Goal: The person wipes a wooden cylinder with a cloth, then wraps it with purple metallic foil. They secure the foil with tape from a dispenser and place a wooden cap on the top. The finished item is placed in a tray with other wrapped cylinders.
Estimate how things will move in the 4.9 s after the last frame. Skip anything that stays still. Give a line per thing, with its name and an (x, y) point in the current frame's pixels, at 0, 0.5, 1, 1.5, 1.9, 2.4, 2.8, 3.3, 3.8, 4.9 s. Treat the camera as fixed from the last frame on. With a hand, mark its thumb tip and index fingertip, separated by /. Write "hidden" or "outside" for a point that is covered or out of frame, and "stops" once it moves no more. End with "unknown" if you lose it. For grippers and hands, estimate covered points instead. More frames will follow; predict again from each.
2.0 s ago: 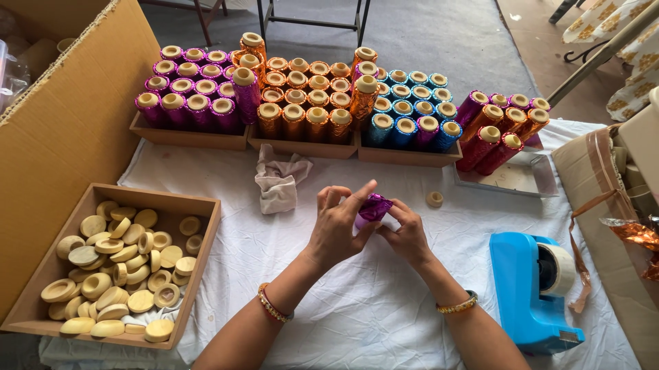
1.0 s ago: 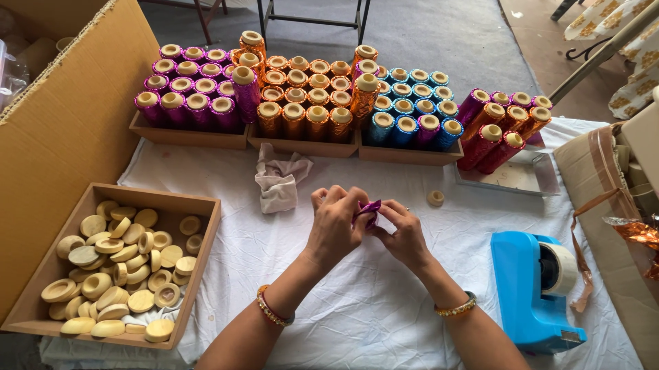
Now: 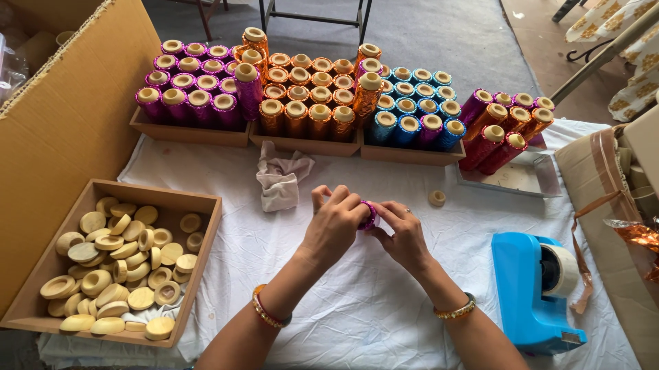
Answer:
purple foil-wrapped cylinder: (368, 216) (372, 203) (372, 208) (373, 203) (375, 204) (401, 194) (388, 201) (372, 209) (372, 217) (377, 221)
left hand: (364, 216)/(365, 219) (370, 218)/(384, 204) (360, 212)/(372, 181) (369, 224)/(395, 199) (354, 199)/(361, 189) (362, 223)/(373, 201) (370, 221)/(377, 198) (369, 232)/(372, 197) (365, 232)/(374, 199) (374, 232)/(378, 208)
right hand: (366, 229)/(369, 204) (371, 225)/(374, 207) (369, 226)/(373, 206) (373, 224)/(375, 205) (373, 223)/(376, 203) (404, 207)/(401, 199) (388, 216)/(389, 206) (371, 228)/(377, 199) (372, 228)/(387, 203) (379, 228)/(384, 207)

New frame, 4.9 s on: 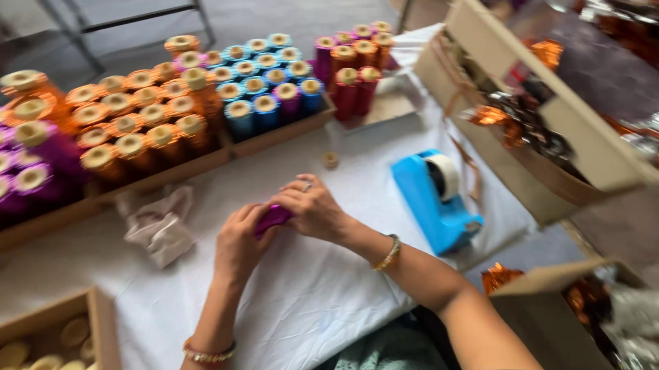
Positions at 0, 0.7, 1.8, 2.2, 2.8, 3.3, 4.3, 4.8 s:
purple foil-wrapped cylinder: (273, 218) (275, 219) (273, 218) (275, 216) (264, 214) (265, 217) (263, 213) (255, 213)
left hand: (276, 229)/(267, 204) (278, 232)/(266, 211) (276, 230)/(265, 210) (277, 228)/(266, 208) (266, 231)/(254, 210) (273, 228)/(260, 208) (267, 220)/(255, 202) (253, 209)/(238, 191)
right hand: (279, 223)/(271, 202) (464, 219)/(462, 217) (472, 237)/(497, 217) (472, 237)/(494, 220) (463, 216)/(471, 212) (268, 204)/(260, 202) (274, 224)/(245, 185) (261, 219)/(245, 211)

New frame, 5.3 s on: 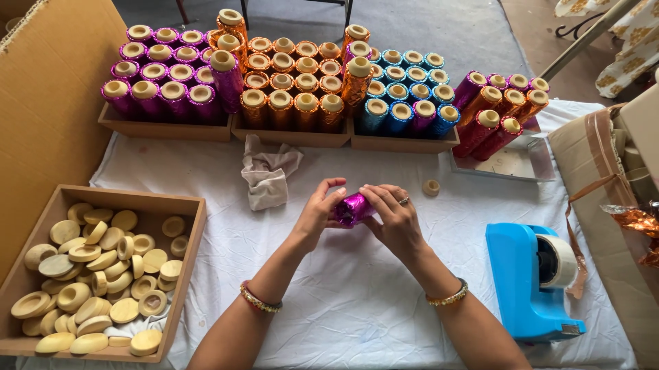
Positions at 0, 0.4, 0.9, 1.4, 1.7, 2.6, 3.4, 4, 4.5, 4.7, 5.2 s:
purple foil-wrapped cylinder: (352, 209) (367, 197) (365, 201) (362, 205) (367, 199) (357, 207) (364, 199) (359, 208) (380, 167) (380, 158) (372, 168)
left hand: (341, 191)/(345, 183) (337, 190)/(343, 174) (362, 212)/(358, 181) (358, 215)/(355, 194) (360, 205)/(354, 188) (381, 223)/(334, 181) (372, 215)/(349, 169) (369, 223)/(354, 178) (367, 213)/(328, 157) (360, 209)/(324, 158) (359, 212)/(348, 172)
right hand: (361, 214)/(362, 189) (365, 214)/(372, 187) (357, 219)/(364, 199) (354, 226)/(357, 204) (354, 218)/(368, 196) (351, 217)/(377, 204) (361, 217)/(373, 178) (358, 223)/(373, 169) (375, 182)/(389, 150) (374, 170)/(386, 140) (369, 181)/(378, 151)

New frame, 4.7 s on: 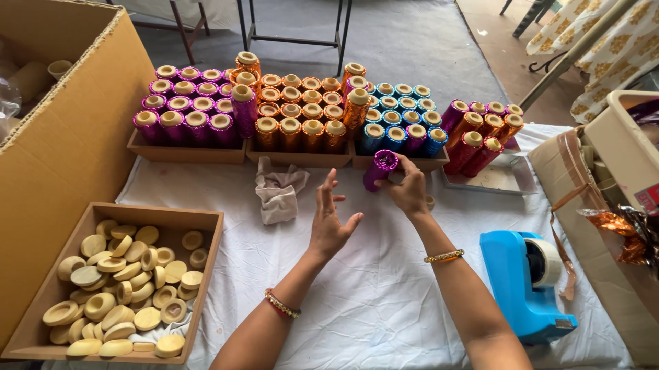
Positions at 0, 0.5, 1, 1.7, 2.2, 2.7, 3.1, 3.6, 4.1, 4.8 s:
purple foil-wrapped cylinder: (380, 171) (373, 181) (360, 194) (359, 195) (361, 193) (358, 194) (359, 194) (358, 195) (359, 195) (363, 192)
small wooden cap: (429, 202) (429, 202) (429, 202) (405, 191) (384, 181) (365, 185) stops
left hand: (364, 216)/(331, 170) (363, 220)/(352, 184) (369, 208)/(359, 180) (370, 207)/(361, 186) stops
right hand: (375, 182)/(385, 155) (371, 193)/(377, 165) (362, 205)/(376, 179) (423, 202)/(424, 186) (384, 191)/(381, 168) (369, 193)/(360, 175) (370, 188)/(360, 177) (370, 186)/(363, 185) (369, 184)/(362, 184) (376, 194)/(370, 160)

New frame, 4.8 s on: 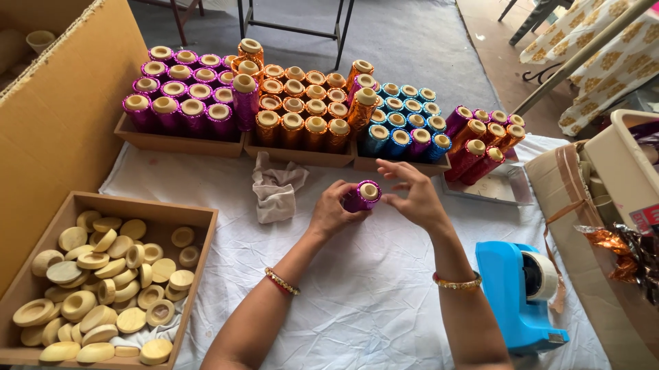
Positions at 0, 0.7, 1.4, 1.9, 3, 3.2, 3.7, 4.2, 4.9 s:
purple foil-wrapped cylinder: (361, 196) (364, 198) (528, 142) (504, 170) (492, 166) (493, 167) (510, 175) stops
small wooden cap: (369, 190) (370, 190) (549, 128) (517, 160) (505, 154) (505, 156) (523, 163) stops
left hand: (369, 214)/(360, 190) (371, 214)/(350, 177) (360, 207)/(338, 161) (360, 207)/(340, 161) (360, 205)/(343, 160) (359, 207)/(345, 163) (358, 217)/(358, 183) (320, 276)/(327, 237) (143, 229)/(135, 200)
right hand: (378, 201)/(374, 165) (366, 213)/(367, 186) (525, 149)/(538, 130) (507, 180)/(514, 159) (497, 170)/(500, 154) (500, 175)/(507, 141) (538, 100)/(543, 95) (353, 228)/(348, 194) (352, 226)/(348, 198)

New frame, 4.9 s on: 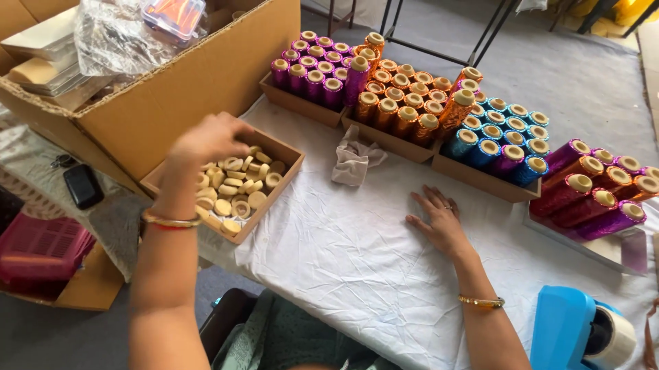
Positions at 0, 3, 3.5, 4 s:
left hand: (248, 152)/(250, 133) (162, 51)/(155, 21) (416, 178)/(407, 174) (357, 188)/(361, 174)
right hand: (407, 219)/(413, 194) (404, 226)/(411, 203) (400, 222)/(416, 186) (418, 226)/(446, 186)

